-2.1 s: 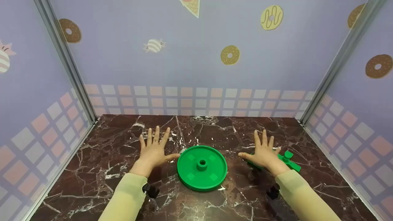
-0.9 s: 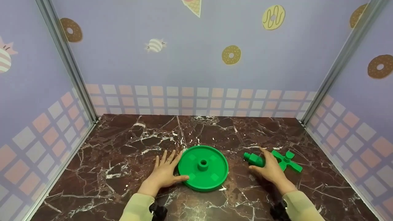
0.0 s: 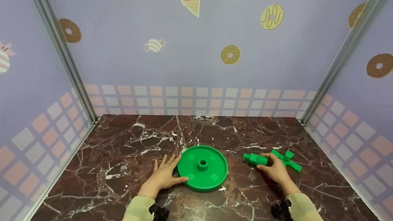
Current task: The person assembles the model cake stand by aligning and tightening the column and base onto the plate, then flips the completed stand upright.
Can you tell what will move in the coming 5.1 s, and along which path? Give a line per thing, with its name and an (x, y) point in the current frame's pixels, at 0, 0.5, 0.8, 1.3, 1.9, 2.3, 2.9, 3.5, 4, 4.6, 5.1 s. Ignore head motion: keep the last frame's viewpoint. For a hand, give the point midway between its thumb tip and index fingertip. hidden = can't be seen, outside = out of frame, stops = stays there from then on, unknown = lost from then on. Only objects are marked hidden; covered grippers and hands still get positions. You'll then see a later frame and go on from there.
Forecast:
green cylindrical column: (255, 159) (247, 155) (242, 152) (225, 148) (205, 152) (205, 154) stops
right hand: (257, 157) (248, 151) (242, 148) (223, 141) (202, 146) (202, 147) (203, 148) (202, 149) stops

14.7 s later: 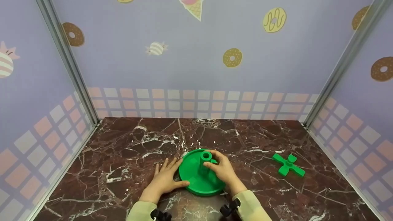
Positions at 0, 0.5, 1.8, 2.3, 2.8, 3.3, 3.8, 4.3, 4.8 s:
green cross-shaped base: (289, 165) (289, 165) (289, 165) (289, 165) (289, 165) (289, 165) (289, 164) (278, 158) (259, 153)
right hand: (202, 154) (202, 154) (247, 155) (284, 153) (296, 160) (293, 166) (293, 166) (283, 159) (265, 155)

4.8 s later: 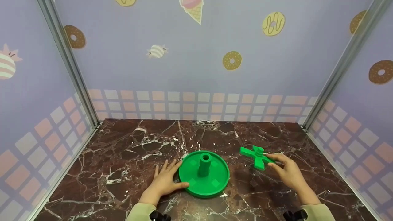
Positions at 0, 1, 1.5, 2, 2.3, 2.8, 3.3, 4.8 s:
green cross-shaped base: (258, 155) (233, 153) (215, 150) (208, 150) (207, 150) (207, 152) stops
right hand: (264, 157) (242, 150) (226, 143) (218, 145) (217, 145) (217, 147) (216, 149) (218, 152)

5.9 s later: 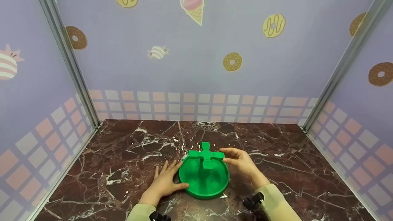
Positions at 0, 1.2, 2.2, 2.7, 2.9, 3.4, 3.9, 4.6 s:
right hand: (219, 152) (210, 161) (220, 145) (216, 149) (217, 151) (217, 155) (214, 159) (207, 164)

